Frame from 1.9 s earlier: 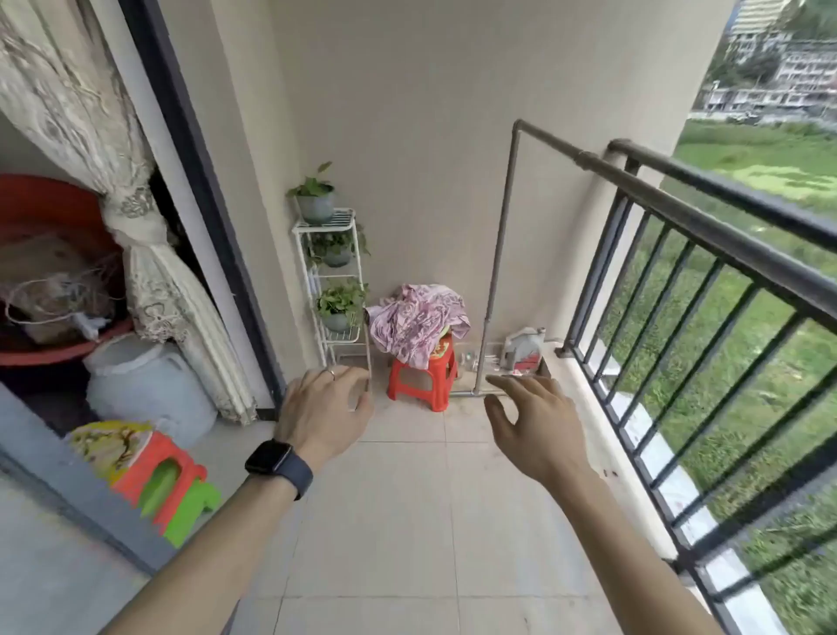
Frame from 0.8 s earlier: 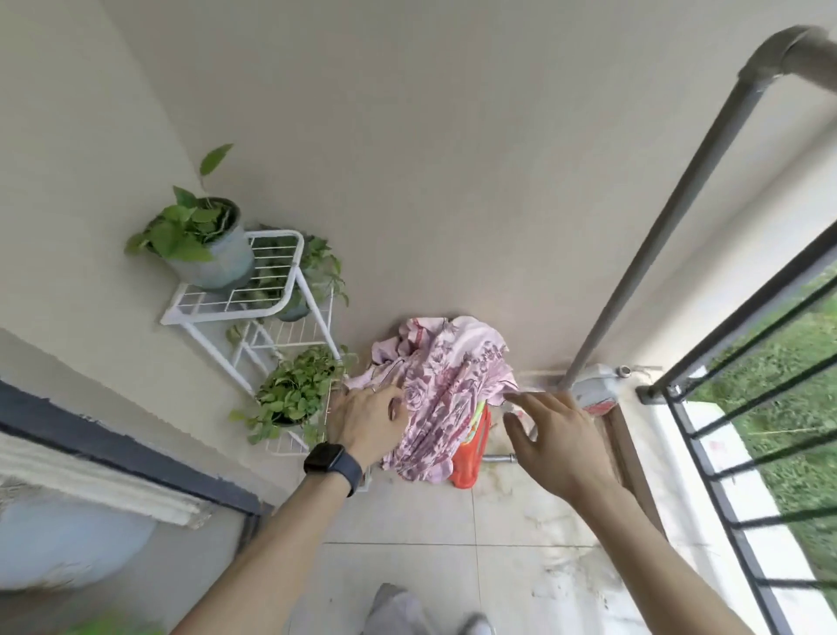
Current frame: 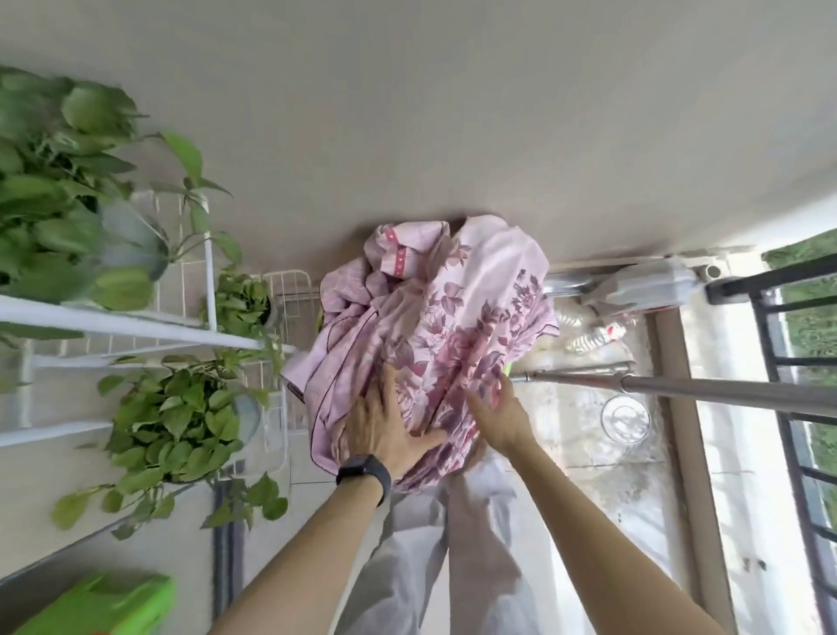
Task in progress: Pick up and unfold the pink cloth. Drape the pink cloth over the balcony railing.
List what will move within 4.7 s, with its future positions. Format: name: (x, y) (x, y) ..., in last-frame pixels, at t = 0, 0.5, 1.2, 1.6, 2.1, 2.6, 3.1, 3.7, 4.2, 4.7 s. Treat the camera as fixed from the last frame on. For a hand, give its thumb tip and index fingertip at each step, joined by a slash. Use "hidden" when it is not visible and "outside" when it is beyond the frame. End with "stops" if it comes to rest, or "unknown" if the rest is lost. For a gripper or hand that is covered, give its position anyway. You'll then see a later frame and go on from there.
left hand: (450, 430)/(385, 361) (410, 361)/(425, 307) unknown
right hand: (462, 387)/(496, 372) (497, 344)/(496, 327) unknown

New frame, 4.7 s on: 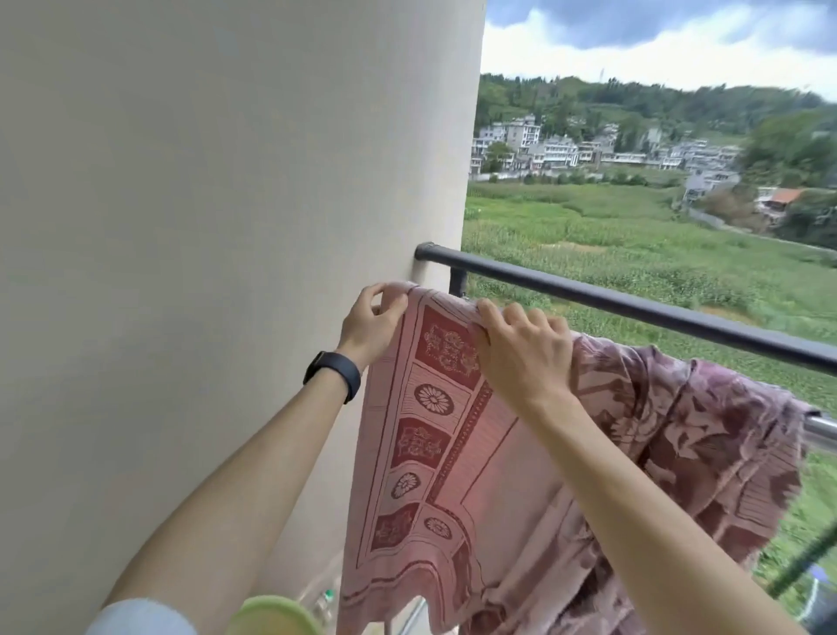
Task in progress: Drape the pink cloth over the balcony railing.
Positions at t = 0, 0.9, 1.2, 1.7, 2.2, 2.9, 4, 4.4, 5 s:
pink floral patterned cloth: (556, 478) (544, 475) (577, 479) (538, 464) (482, 456) (484, 407) (517, 463) (504, 416) (459, 424)
left hand: (404, 290)/(399, 285) (375, 298)/(378, 309) (434, 292)/(425, 293) (429, 389)/(429, 388) (378, 372)/(379, 372) (368, 272)/(383, 264) (404, 288)/(401, 281) (381, 299)/(410, 310) (388, 345)/(405, 359)
right hand: (474, 326)/(485, 302) (454, 307)/(464, 299) (563, 354)/(572, 334) (408, 282)/(446, 319) (436, 277)/(436, 282) (424, 284)/(461, 322) (387, 298)/(411, 286) (384, 301)/(407, 276) (388, 288)/(401, 273)

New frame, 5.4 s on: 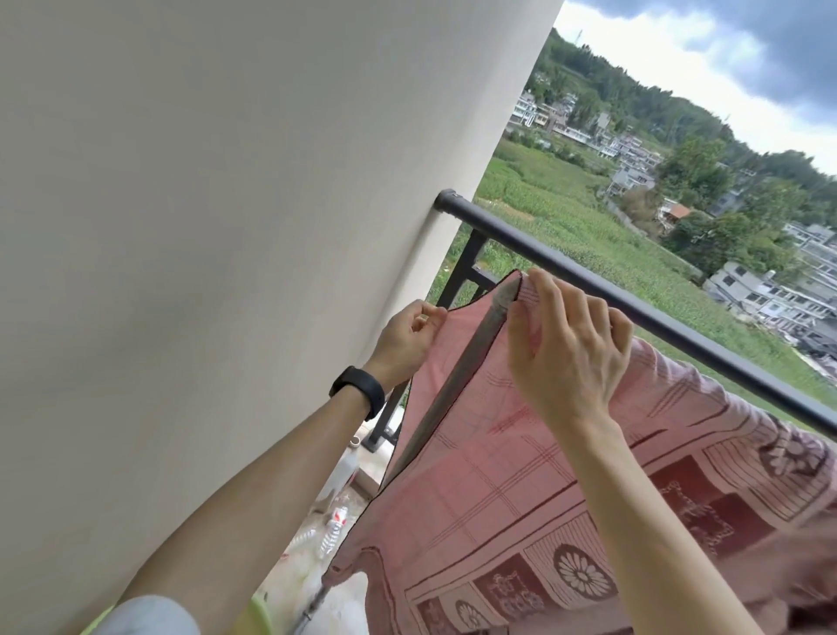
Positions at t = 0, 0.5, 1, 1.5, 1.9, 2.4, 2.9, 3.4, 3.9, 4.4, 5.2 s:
pink floral patterned cloth: (628, 498) (599, 503) (605, 503) (608, 501) (605, 511) (622, 523) (664, 532) (720, 563) (732, 591) (753, 624) outside
left hand: (447, 306)/(442, 324) (411, 419)/(428, 410) (427, 408)/(441, 412) (385, 349)/(393, 355) (408, 417)/(393, 435) (467, 403)/(456, 391) (497, 328)/(488, 307) (524, 277)/(529, 275) (632, 349)/(625, 324) (829, 450)/(777, 416) outside
right hand: (525, 298)/(541, 272) (528, 295)/(546, 271) (524, 300)/(543, 274) (521, 309)/(542, 273) (532, 302)/(540, 277) (511, 282)/(527, 280) (595, 318)/(595, 333) (608, 312)/(622, 362) (760, 409)/(753, 405) outside outside

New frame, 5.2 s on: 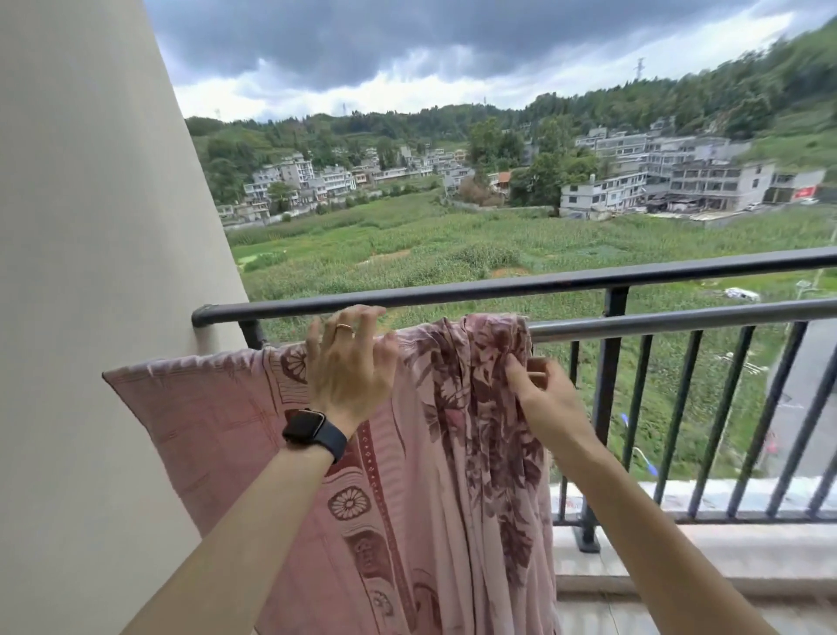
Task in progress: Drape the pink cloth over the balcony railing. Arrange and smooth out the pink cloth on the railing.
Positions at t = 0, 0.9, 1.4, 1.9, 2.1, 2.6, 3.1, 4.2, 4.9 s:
pink floral patterned cloth: (392, 471) (463, 476) (463, 465) (474, 463) (478, 475) (476, 458) (418, 470) (523, 473) (627, 421)
left hand: (387, 333)/(377, 315) (403, 340)/(390, 329) (328, 343)/(319, 348) (321, 343)/(312, 356) (314, 346)/(308, 356) (251, 362)/(247, 344) (172, 368)/(175, 352) (771, 470)/(712, 432) (670, 373)/(692, 353)
right hand: (505, 359)/(509, 371) (527, 346)/(540, 314) (576, 313)/(583, 331) (599, 318)/(605, 331) (578, 321)/(578, 324) (369, 357)/(382, 333) (350, 363)/(361, 339) (805, 425)/(808, 385) (741, 332)/(697, 330)

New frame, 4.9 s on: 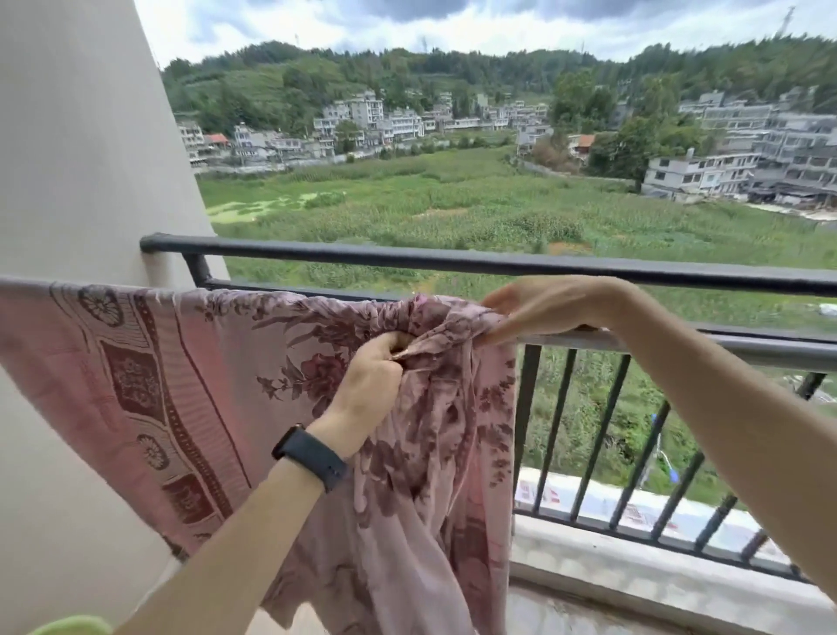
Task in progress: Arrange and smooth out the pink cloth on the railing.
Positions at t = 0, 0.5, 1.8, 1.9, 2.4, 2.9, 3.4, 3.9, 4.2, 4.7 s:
pink floral patterned cloth: (307, 412) (386, 444) (188, 376) (198, 399) (234, 410) (251, 377) (202, 412) (211, 396) (253, 410) (425, 458)
left hand: (400, 372)/(427, 356) (348, 350)/(317, 323) (151, 269)/(131, 273) (235, 302)/(195, 312) (191, 313)/(198, 318) (88, 256)/(78, 271) (242, 322)/(201, 323) (219, 251)/(217, 267) (290, 245)/(288, 267) (494, 285)/(477, 300)
right hand: (471, 342)/(466, 333) (417, 266)/(417, 273) (235, 268)/(231, 271) (265, 292)/(251, 298) (249, 285)/(260, 295) (180, 223)/(192, 232) (224, 301)/(235, 296) (240, 262)/(285, 257) (330, 225)/(336, 233) (513, 253)/(501, 266)

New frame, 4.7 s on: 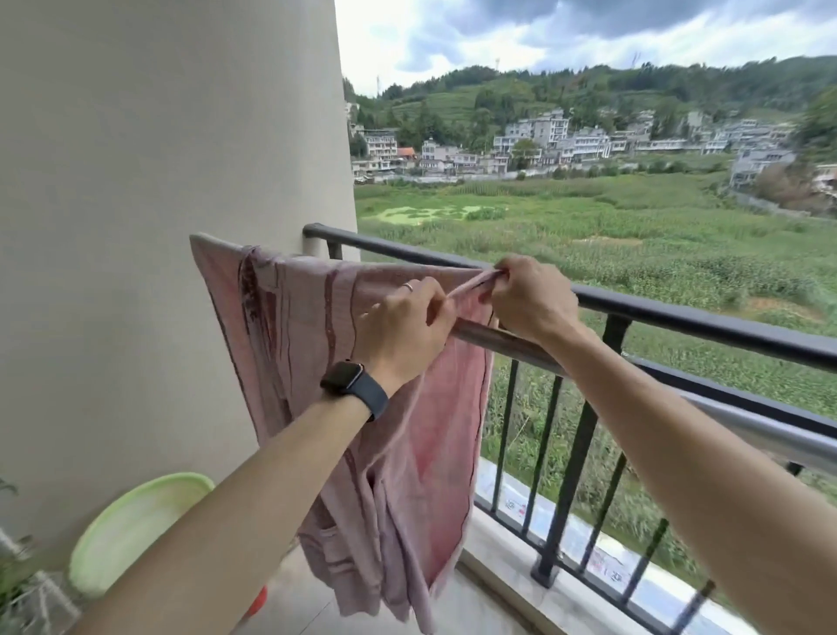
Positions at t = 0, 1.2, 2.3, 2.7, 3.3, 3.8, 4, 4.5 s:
pink floral patterned cloth: (366, 412) outside hidden hidden hidden hidden hidden hidden
left hand: (453, 294)/(441, 305) outside unknown
right hand: (498, 274)/(491, 285) outside unknown

